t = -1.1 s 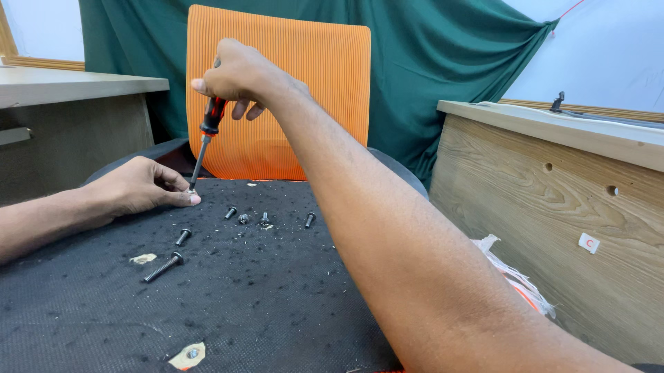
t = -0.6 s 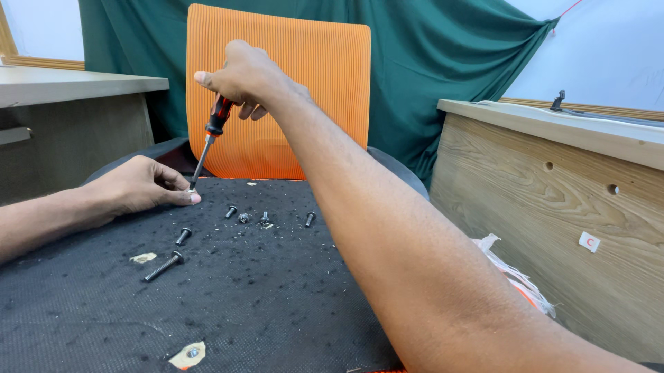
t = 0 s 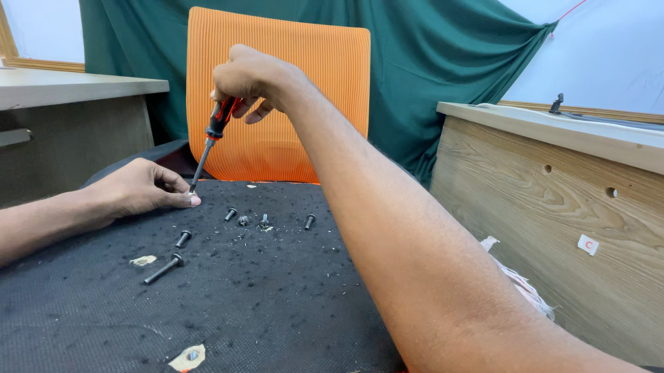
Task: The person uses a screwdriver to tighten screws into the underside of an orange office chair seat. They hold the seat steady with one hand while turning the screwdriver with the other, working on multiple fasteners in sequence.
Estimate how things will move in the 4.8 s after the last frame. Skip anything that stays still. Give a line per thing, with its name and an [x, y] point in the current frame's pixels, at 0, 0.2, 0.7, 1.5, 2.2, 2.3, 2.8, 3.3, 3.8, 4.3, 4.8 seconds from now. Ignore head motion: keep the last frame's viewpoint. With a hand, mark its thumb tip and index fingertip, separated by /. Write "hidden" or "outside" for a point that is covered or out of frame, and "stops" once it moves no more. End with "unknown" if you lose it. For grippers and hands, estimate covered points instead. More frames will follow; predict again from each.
right hand: [211, 91]/[224, 99] [209, 81]/[237, 100] [201, 82]/[231, 76] [204, 91]/[227, 98] [202, 82]/[232, 89] [199, 89]/[218, 97] [195, 82]/[204, 75] [197, 93]/[204, 72] [200, 90]/[212, 82] [203, 88]/[231, 100] [204, 88]/[224, 100]

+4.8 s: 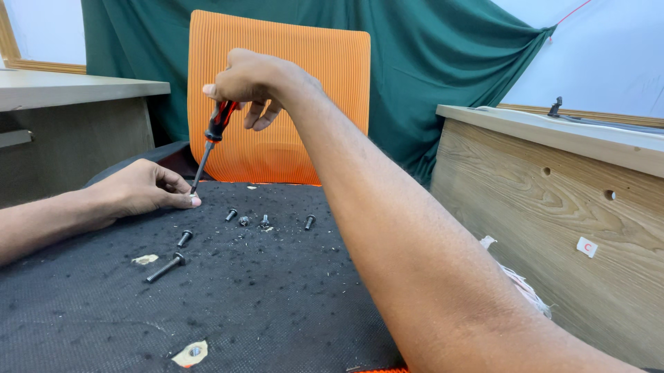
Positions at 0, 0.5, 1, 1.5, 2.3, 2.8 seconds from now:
red and black screwdriver: [213, 137] [213, 137] [211, 137] [209, 137] [204, 135] [199, 134]
right hand: [209, 91]/[227, 102] [207, 88]/[226, 102] [206, 91]/[223, 104] [206, 91]/[221, 105] [198, 96]/[205, 101] [189, 94]/[203, 99]

